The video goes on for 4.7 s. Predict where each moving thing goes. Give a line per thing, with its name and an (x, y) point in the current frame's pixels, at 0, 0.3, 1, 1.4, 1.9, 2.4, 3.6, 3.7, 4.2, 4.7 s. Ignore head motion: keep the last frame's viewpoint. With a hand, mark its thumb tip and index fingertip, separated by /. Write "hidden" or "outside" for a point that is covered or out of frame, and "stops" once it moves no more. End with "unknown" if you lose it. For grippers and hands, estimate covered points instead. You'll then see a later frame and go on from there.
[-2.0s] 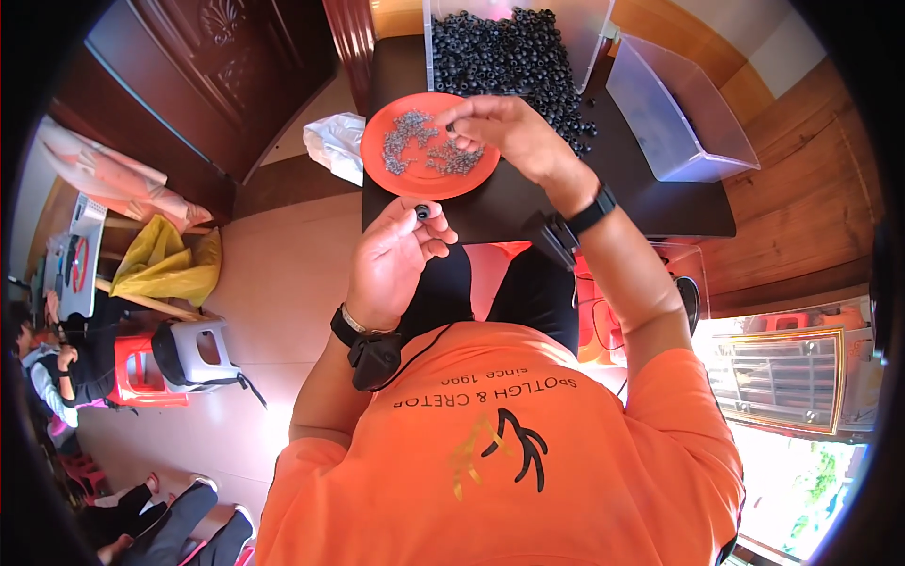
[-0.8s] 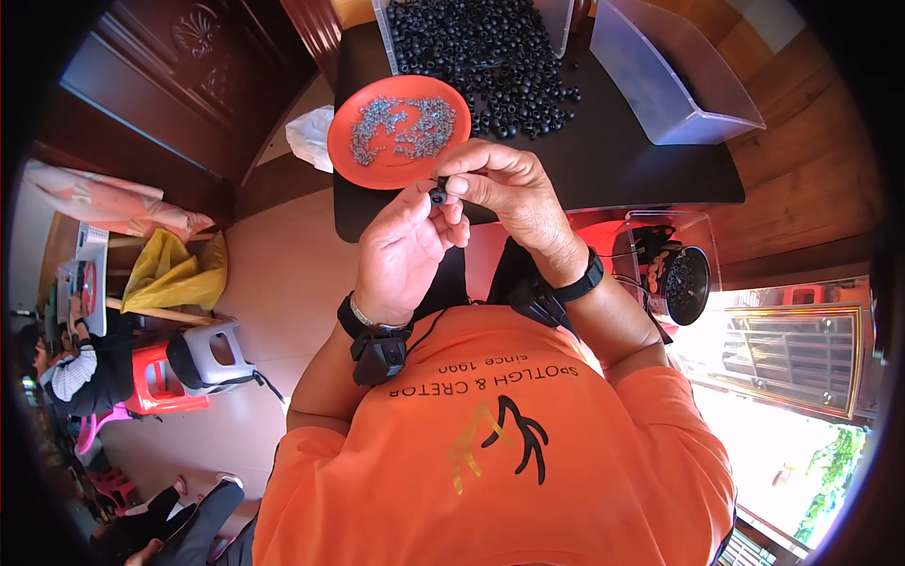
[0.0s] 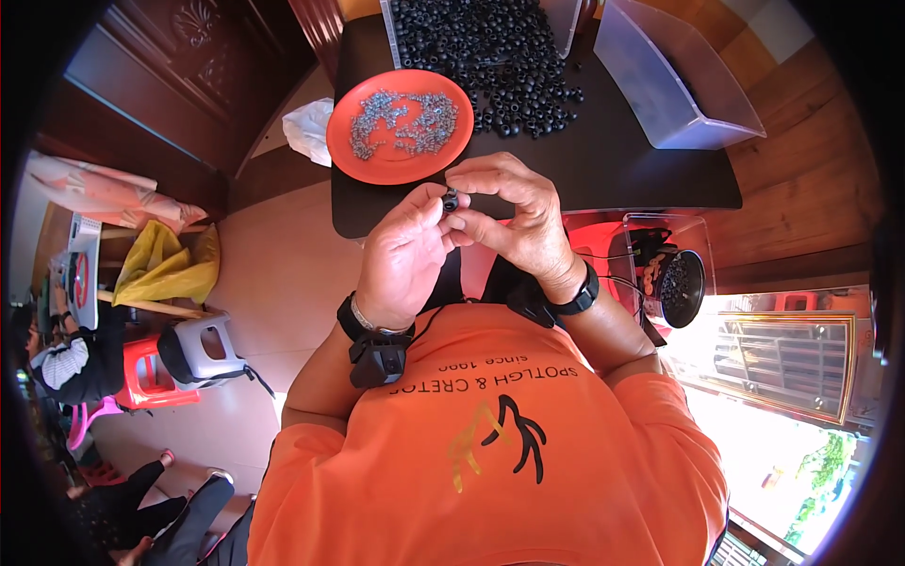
black plastic cord-lock shell: (448, 202) (456, 206) (459, 212) (456, 211) (676, 40) hidden hidden hidden hidden hidden
black plastic cord-lock shell: hidden hidden hidden hidden hidden hidden (386, 202) (379, 203) (374, 204) (399, 188)
left hand: (428, 195)/(453, 196) (433, 200)/(458, 203) (437, 201)/(464, 206) (439, 201)/(465, 206) (414, 204)/(452, 202) (405, 209)/(431, 211) (368, 204)/(395, 202) (363, 205)/(386, 202) (358, 207)/(378, 196) (379, 194)/(402, 179)
right hand: (455, 225)/(453, 186) (454, 225)/(462, 191) (455, 231)/(466, 197) (461, 220)/(465, 201) (674, 48)/(680, 28) (582, 65)/(582, 56) (417, 135)/(413, 128) (411, 121)/(405, 112) (409, 122)/(401, 120) (421, 131)/(412, 125)

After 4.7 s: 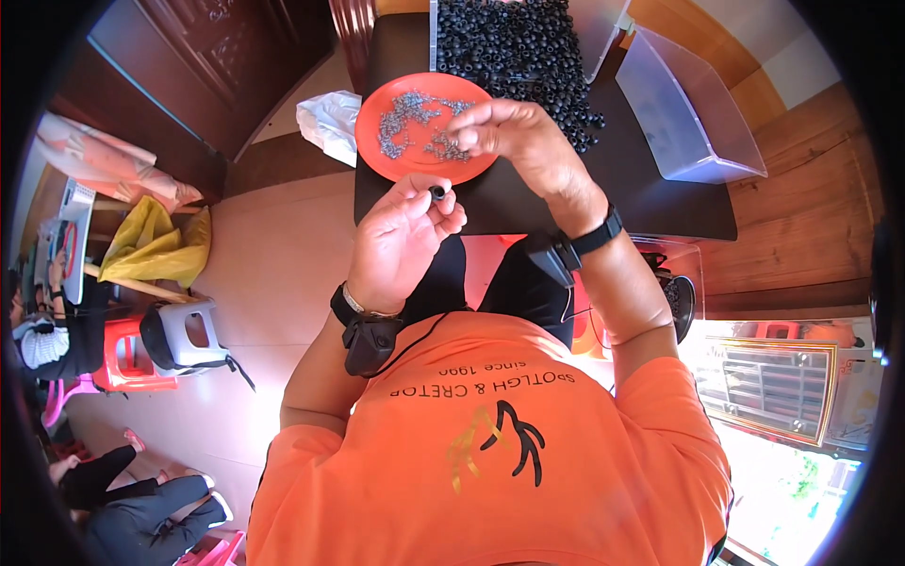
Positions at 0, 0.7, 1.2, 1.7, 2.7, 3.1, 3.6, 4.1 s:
black plastic cord-lock shell: (437, 192) (474, 193) (476, 193) (477, 201) (452, 214) (436, 212) (428, 208) (472, 196)
left hand: (416, 196)/(440, 184) (454, 184)/(475, 182) (454, 187)/(476, 176) (459, 189)/(485, 179) (433, 203)/(460, 206) (418, 206)/(443, 218) (409, 205)/(435, 213) (443, 188)/(480, 189)
right hand: (461, 138)/(452, 131) (486, 199)/(477, 185) (483, 216)/(478, 181) (477, 213)/(478, 189) (478, 233)/(464, 200) (530, 101)/(525, 92) (525, 99)/(520, 96) (514, 163)/(489, 157)

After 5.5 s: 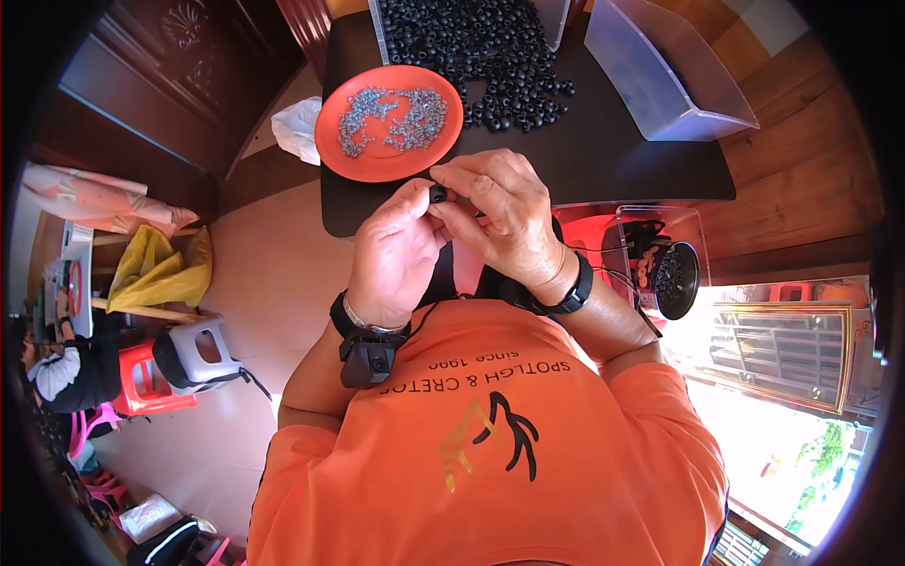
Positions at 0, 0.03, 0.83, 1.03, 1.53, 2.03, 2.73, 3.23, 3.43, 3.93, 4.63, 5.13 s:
black plastic cord-lock shell: (437, 194) (437, 194) (660, 28) hidden hidden hidden hidden hidden hidden hidden hidden hidden
black plastic cord-lock shell: hidden hidden hidden hidden hidden hidden (410, 179) (407, 191) (405, 194) (406, 208) (370, 211) (365, 208)
left hand: (415, 186)/(441, 178) (415, 187)/(441, 178) (399, 189)/(431, 183) (399, 189)/(428, 192) (373, 199)/(399, 200) (381, 197)/(411, 198) (389, 184)/(412, 177) (385, 190)/(419, 172) (384, 192)/(418, 172) (386, 207)/(416, 195) (355, 217)/(371, 214) (352, 211)/(368, 210)
right hand: (446, 209)/(442, 174) (446, 208)/(442, 174) (655, 33)/(657, 13) (622, 32)/(621, 20) (498, 87)/(490, 81) (489, 78)/(479, 62) (422, 188)/(404, 168) (418, 196)/(397, 180) (417, 199)/(394, 184) (415, 218)/(395, 201) (383, 132)/(380, 125) (393, 127)/(385, 119)

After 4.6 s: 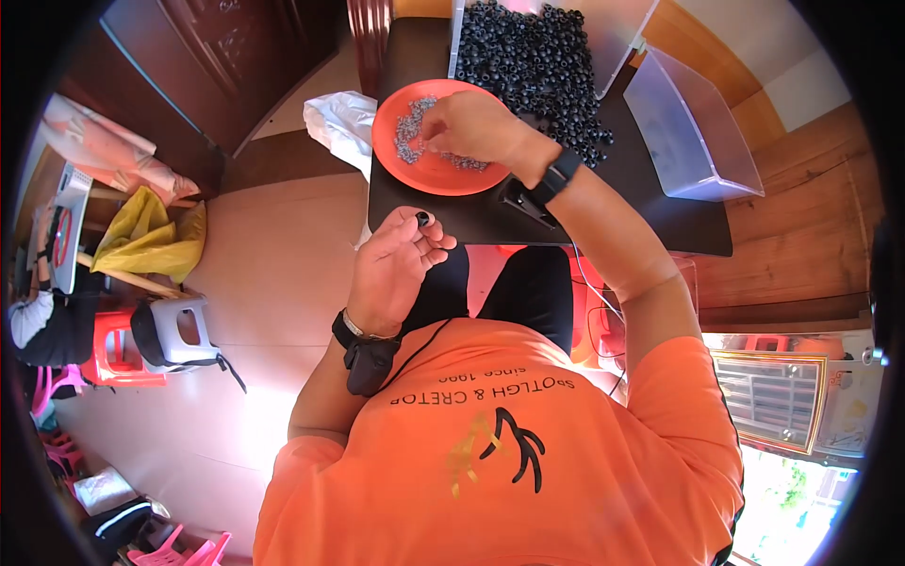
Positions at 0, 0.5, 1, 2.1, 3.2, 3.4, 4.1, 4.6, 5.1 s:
black plastic cord-lock shell: (423, 219) (419, 216) (440, 201) (444, 139) (426, 137) (430, 139) (433, 141) (426, 138) (436, 142)
left hand: (408, 223)/(423, 223) (405, 216)/(420, 219) (423, 201)/(441, 204) (423, 134)/(441, 135) (408, 131)/(431, 139) (411, 133)/(435, 140) (412, 136)/(433, 142) (407, 133)/(430, 140) (413, 137)/(438, 141)
right hand: (436, 143)/(433, 135) (445, 140)/(438, 130) (476, 127)/(461, 114) (459, 142)/(449, 135) (453, 152)/(451, 144) (455, 146)/(452, 140) (456, 141)/(452, 141) (454, 149)/(451, 146) (458, 128)/(466, 162)

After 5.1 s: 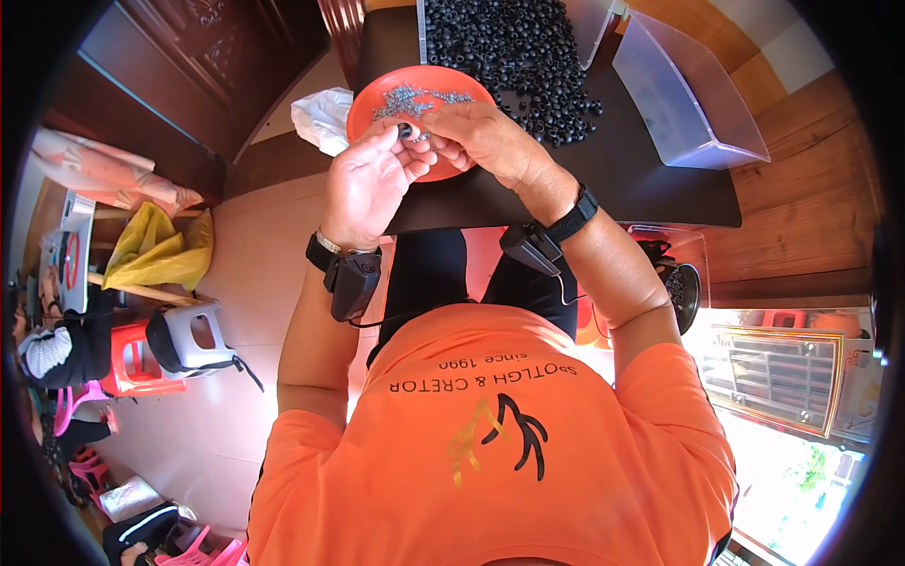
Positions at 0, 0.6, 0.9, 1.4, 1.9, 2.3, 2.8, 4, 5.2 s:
tiny metal spring: (424, 136) (431, 135) (429, 136) (427, 139) (427, 140) (425, 136) (426, 106) hidden hidden
left hand: (382, 128)/(406, 129) (386, 132)/(412, 133) (394, 134)/(418, 141) (381, 127)/(402, 134) (384, 132)/(406, 136) (382, 130)/(403, 132) (390, 119)/(411, 121) (404, 120)/(416, 120) (385, 109)/(405, 102)
right hand: (426, 113)/(438, 146) (431, 112)/(445, 146) (428, 123)/(442, 150) (433, 140)/(428, 136) (433, 139)/(431, 134) (436, 135)/(435, 127) (438, 112)/(438, 105) (420, 120)/(419, 110) (424, 122)/(400, 103)

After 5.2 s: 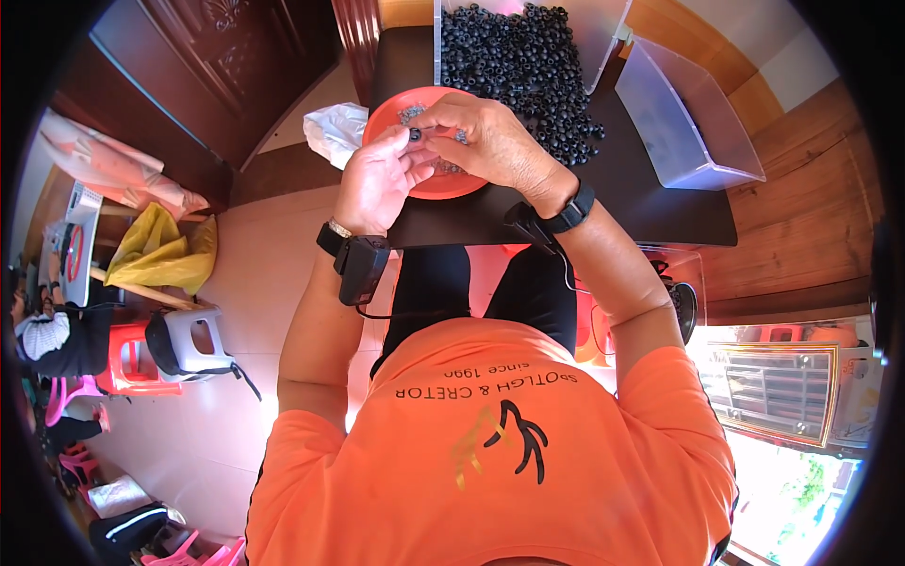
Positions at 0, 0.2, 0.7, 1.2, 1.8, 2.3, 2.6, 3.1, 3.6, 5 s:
black plastic cord-lock shell: (414, 134) (413, 134) (409, 133) (424, 164) (442, 209) (432, 208) (439, 207) (483, 205) (485, 207) (476, 218)
small black plastic plunger: hidden hidden hidden hidden hidden hidden (518, 110) (519, 169) (489, 196) (483, 210)
left hand: (399, 128)/(418, 122) (399, 128)/(418, 123) (398, 126)/(419, 132) (407, 158)/(426, 157) (425, 208)/(443, 210) (417, 205)/(435, 211) (423, 203)/(443, 211) (463, 199)/(486, 205) (464, 201)/(487, 209) (451, 209)/(479, 214)
right hand: (437, 142)/(415, 123) (437, 144)/(413, 122) (446, 150)/(428, 131) (439, 175)/(427, 148) (493, 182)/(487, 166) (527, 122)/(527, 122) (522, 114)/(514, 104) (531, 170)/(515, 158) (500, 202)/(494, 189) (493, 215)/(484, 202)

